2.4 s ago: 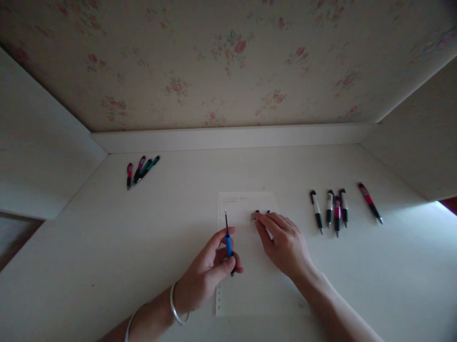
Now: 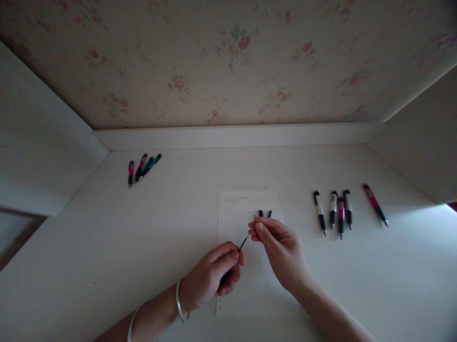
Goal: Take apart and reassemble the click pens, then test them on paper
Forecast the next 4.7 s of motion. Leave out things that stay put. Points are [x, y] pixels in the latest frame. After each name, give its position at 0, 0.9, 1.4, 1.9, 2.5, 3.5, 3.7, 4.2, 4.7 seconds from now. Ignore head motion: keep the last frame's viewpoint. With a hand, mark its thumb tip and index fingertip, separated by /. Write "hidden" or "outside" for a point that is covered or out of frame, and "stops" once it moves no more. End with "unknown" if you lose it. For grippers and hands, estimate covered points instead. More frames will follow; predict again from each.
small metal spring: [251, 231] [248, 234] [240, 244] [238, 243] [239, 243] [242, 245] [241, 244] [243, 246] [243, 247]
black plastic pen tube: [270, 214] [270, 214] [270, 214] [270, 214] [270, 214] [273, 241] [266, 234] [261, 228] [261, 228]
right hand: [256, 224]/[253, 223] [253, 229]/[249, 227] [242, 243]/[243, 224] [261, 222]/[264, 212] [273, 212]/[273, 214] [264, 228]/[257, 217] [261, 224]/[258, 227] [261, 222]/[256, 222] [261, 223]/[255, 222]

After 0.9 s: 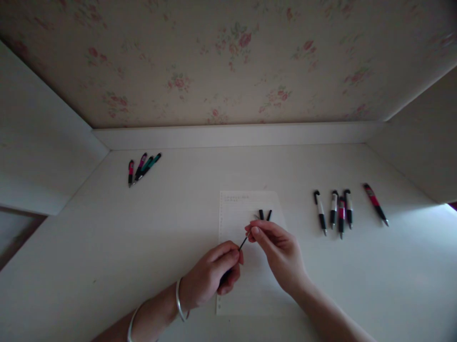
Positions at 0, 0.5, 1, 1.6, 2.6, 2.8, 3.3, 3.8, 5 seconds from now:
small metal spring: [248, 234] [239, 244] [238, 243] [239, 242] [241, 243] [241, 243] [242, 245] [243, 246] hidden
black plastic pen tube: [269, 215] [269, 215] [269, 215] [269, 215] [269, 238] [263, 231] [259, 226] [259, 226] [247, 242]
right hand: [253, 228]/[249, 227] [242, 242]/[243, 224] [261, 222]/[264, 212] [273, 211]/[273, 214] [264, 227]/[257, 216] [261, 224]/[258, 227] [261, 222]/[256, 222] [261, 222]/[255, 221] [247, 237]/[243, 237]

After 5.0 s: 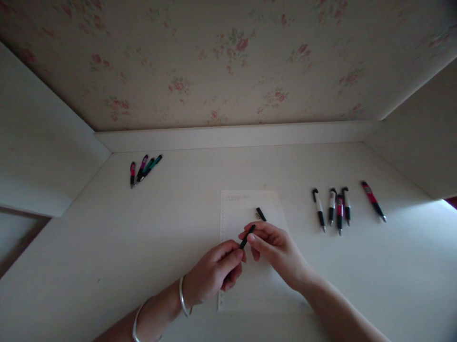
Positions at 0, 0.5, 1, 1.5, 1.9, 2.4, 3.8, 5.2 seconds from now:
left hand: [244, 249]/[243, 263] [243, 251]/[250, 257] [246, 253]/[250, 264] [243, 247]/[249, 264] [244, 249]/[246, 265] [244, 253]/[249, 265] [245, 256]/[248, 258] [239, 249]/[246, 270]
right hand: [247, 234]/[243, 234] [243, 241]/[239, 244] [242, 242]/[244, 246] [243, 241]/[236, 233] [243, 244]/[243, 246] [243, 247]/[235, 234] [242, 249]/[237, 244] [243, 246]/[231, 241]

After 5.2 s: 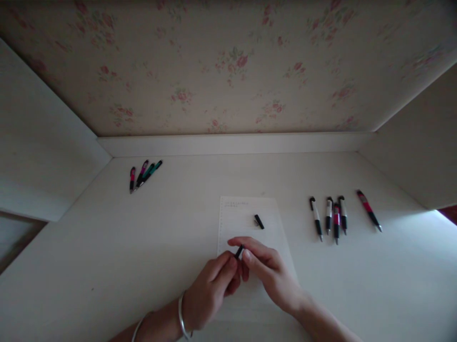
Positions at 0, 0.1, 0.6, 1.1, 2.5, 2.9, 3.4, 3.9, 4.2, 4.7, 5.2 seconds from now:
black plastic pen tube: [239, 252] [241, 254] [244, 257] [244, 254] [232, 247] [237, 250] [239, 252] [241, 256] [241, 261] hidden hidden
black rubber pen grip: [259, 221] [259, 221] [259, 221] [259, 221] [268, 214] [249, 237] [251, 238] [250, 244] [248, 249] [236, 251] [238, 252]
left hand: [237, 257]/[243, 280] [235, 257]/[244, 279] [240, 260]/[241, 282] [241, 260]/[246, 281] [234, 251]/[229, 270] [234, 253]/[231, 276] [238, 256]/[232, 278] [242, 259]/[234, 281] [245, 263]/[236, 283] [239, 257]/[236, 275] [235, 253]/[243, 268]
right hand: [241, 254]/[229, 250] [241, 253]/[233, 260] [238, 260]/[238, 265] [238, 256]/[235, 267] [271, 219]/[264, 212] [256, 236]/[253, 229] [259, 237]/[257, 230] [257, 243]/[254, 228] [256, 248]/[254, 228] [255, 239]/[252, 224] [258, 229]/[249, 225]

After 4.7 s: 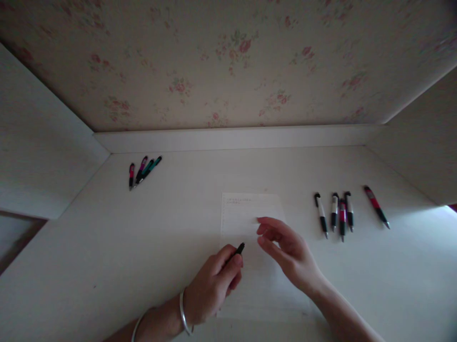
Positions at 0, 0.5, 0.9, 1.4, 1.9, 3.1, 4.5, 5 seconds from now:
blue click pen barrel: hidden hidden hidden hidden hidden hidden [239, 264] [248, 259]
black rubber pen grip: [239, 250] [241, 250] [240, 250] [241, 251] [242, 251] [244, 258] [249, 251] [265, 242]
silver pen tip: [258, 219] [258, 223] [257, 226] [252, 238] [249, 242] [249, 254] [257, 243] [274, 233]
left hand: [242, 255]/[239, 273] [238, 251]/[246, 266] [239, 253]/[246, 255] [241, 254]/[248, 261] [243, 254]/[248, 264] [246, 260]/[250, 272] [241, 256]/[248, 276] [249, 264]/[241, 286]
right hand: [258, 237]/[255, 221] [261, 226]/[251, 222] [262, 229]/[253, 227] [254, 237]/[251, 235] [252, 243]/[248, 238] [248, 253]/[247, 257] [257, 237]/[251, 242] [274, 229]/[273, 233]

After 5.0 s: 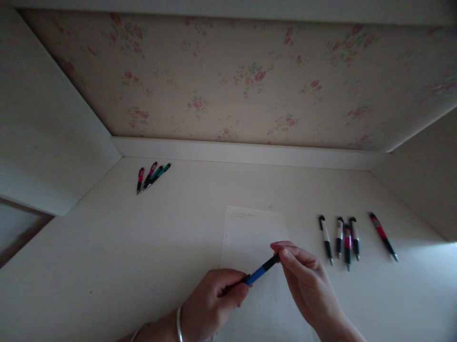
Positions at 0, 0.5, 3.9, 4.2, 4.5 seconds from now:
blue click pen barrel: [251, 279] [257, 284] [284, 222] [267, 221] [275, 240]
black rubber pen grip: [270, 263] [268, 257] [269, 208] [285, 210] [287, 232]
silver pen tip: [279, 255] [272, 244] [260, 200] [295, 203] [295, 230]
left hand: [252, 285]/[242, 308] [266, 341]/[272, 314] unknown
right hand: [279, 250]/[278, 254] [272, 240]/[265, 233] [263, 199]/[259, 199] [278, 218]/[275, 203] [282, 243]/[274, 227]

